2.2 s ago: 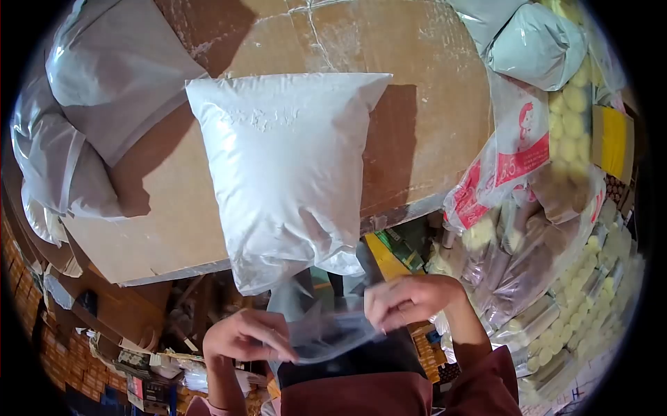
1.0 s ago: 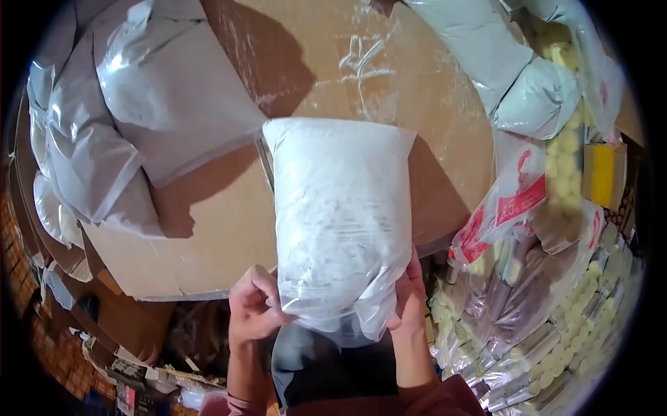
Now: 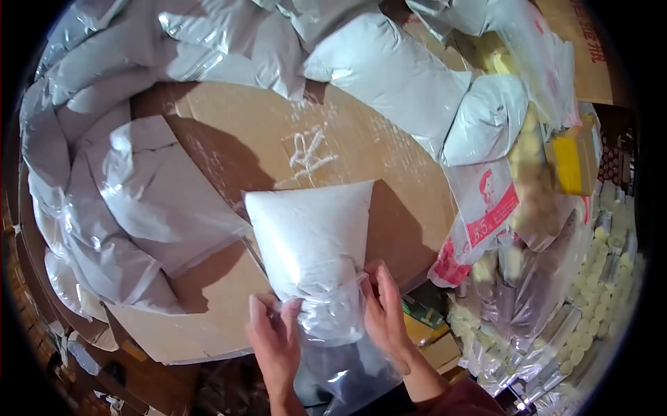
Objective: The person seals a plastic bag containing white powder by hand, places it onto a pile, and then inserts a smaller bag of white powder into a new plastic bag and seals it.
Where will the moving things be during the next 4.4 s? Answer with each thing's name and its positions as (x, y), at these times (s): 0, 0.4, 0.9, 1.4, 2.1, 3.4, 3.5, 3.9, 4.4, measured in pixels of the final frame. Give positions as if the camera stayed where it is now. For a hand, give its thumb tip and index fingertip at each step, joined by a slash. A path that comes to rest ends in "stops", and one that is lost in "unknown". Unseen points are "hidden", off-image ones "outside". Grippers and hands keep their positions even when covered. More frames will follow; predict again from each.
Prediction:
white powder bag: (315, 255) (335, 354) (340, 354) (357, 354) (349, 348) (337, 344) (333, 345) (331, 353) (341, 349)
clear plastic zip bag: (342, 348) (348, 404) (354, 403) (383, 399) (381, 391) (348, 389) (342, 391) (335, 396) (348, 383)
left hand: (288, 301)/(278, 312) (310, 350)/(305, 362) (308, 361)/(310, 352) (352, 372)/(338, 371) (337, 363)/(326, 369) (311, 329)/(303, 336) (305, 330)/(301, 349) (299, 342)/(308, 348) (308, 352)/(307, 350)
right hand: (359, 276)/(358, 277) (370, 341)/(364, 347) (375, 340)/(370, 338) (381, 338)/(378, 336) (379, 336)/(376, 335) (353, 321)/(358, 314) (354, 320)/(363, 315) (359, 344)/(364, 330) (372, 344)/(368, 335)

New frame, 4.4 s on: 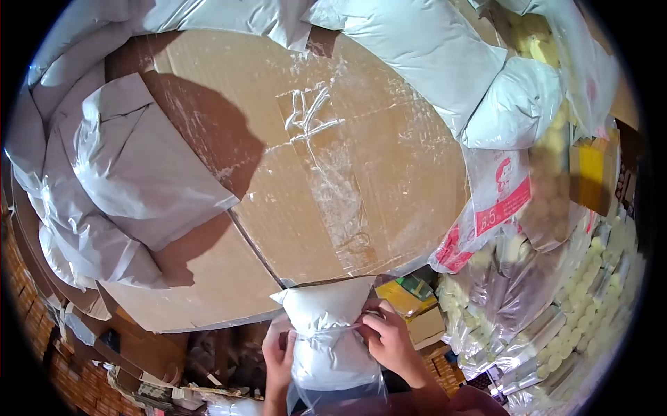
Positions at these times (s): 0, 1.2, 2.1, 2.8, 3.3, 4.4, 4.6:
white powder bag: (330, 333) (327, 412) (341, 381) (342, 346) outside (339, 393) (335, 399)
clear plastic zip bag: (335, 368) outside (345, 384) (348, 354) outside (337, 391) (335, 397)
left hand: (296, 330)/(296, 328) outside (295, 406)/(309, 397) (334, 387)/(325, 383) outside (278, 402)/(277, 402) (280, 409)/(271, 406)
right hand: (363, 329)/(359, 321) (411, 406)/(392, 409) (391, 374)/(387, 367) (383, 338)/(397, 327) (421, 401)/(420, 406) (379, 370)/(386, 367) (387, 375)/(395, 372)

